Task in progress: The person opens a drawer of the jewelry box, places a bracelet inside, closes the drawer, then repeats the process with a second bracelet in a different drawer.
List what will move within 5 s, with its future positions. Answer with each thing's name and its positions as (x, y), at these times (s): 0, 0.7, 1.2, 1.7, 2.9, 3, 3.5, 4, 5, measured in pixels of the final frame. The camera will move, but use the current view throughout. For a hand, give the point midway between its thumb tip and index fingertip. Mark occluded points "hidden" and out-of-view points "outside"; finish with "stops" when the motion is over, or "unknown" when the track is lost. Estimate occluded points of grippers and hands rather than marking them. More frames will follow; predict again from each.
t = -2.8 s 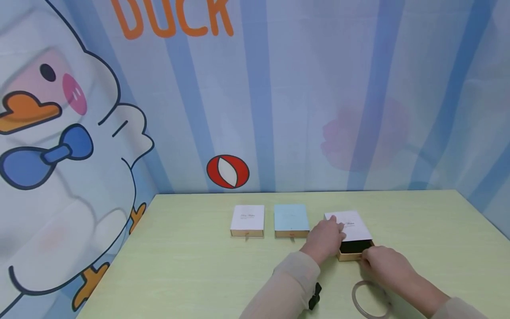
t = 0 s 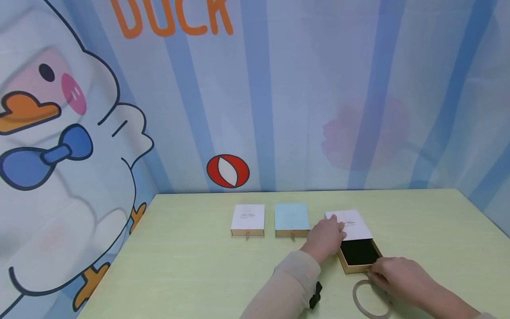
pale bangle bracelet: (372, 300) (372, 300) (372, 300) (376, 299) (375, 295) (375, 294) (375, 291) (375, 286) (374, 274)
right hand: (360, 271) (361, 276) (364, 279) (366, 276) (363, 271) (363, 271) (365, 268) (366, 265) (366, 259)

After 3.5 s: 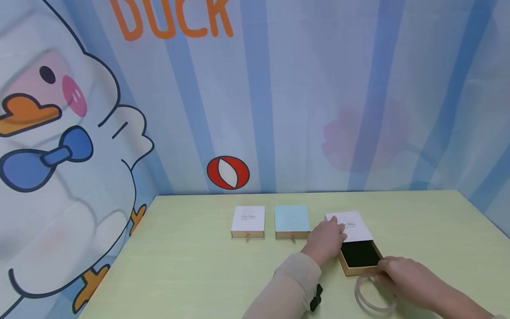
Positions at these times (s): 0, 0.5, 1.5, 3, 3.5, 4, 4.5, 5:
pale bangle bracelet: (376, 292) (376, 287) (375, 276) (368, 266) (368, 264) (367, 263) (364, 261) (362, 257)
right hand: (366, 270) (367, 267) (366, 261) (364, 252) (364, 250) (364, 249) (363, 247) (360, 244)

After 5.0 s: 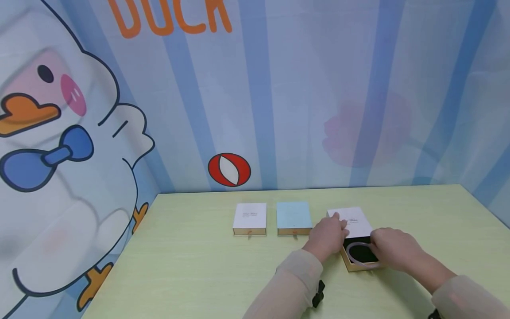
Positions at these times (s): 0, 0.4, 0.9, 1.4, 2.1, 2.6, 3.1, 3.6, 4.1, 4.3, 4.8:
pale bangle bracelet: (364, 253) (363, 253) (361, 250) (361, 250) (357, 244) stops
right hand: (363, 240) (363, 239) (364, 238) (363, 238) (354, 234) stops

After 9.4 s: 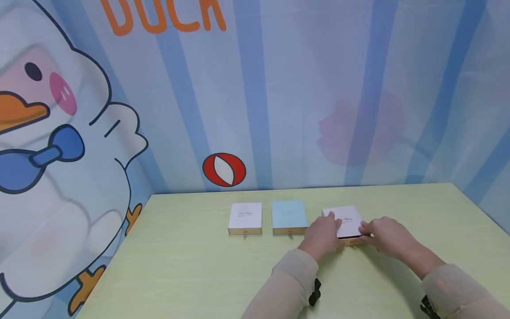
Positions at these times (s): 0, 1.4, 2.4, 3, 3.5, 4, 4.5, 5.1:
white jewelry box with sliding drawer: (346, 226) (345, 225) (345, 224) (342, 223) (340, 221) stops
left hand: (335, 225) (335, 223) (334, 223) (331, 220) (330, 217) (329, 215) stops

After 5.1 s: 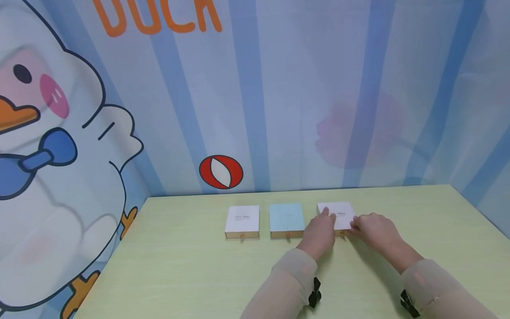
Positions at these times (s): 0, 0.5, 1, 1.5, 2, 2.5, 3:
left hand: (326, 216) (325, 215) (325, 216) (325, 219) (324, 224) (330, 225) (324, 222)

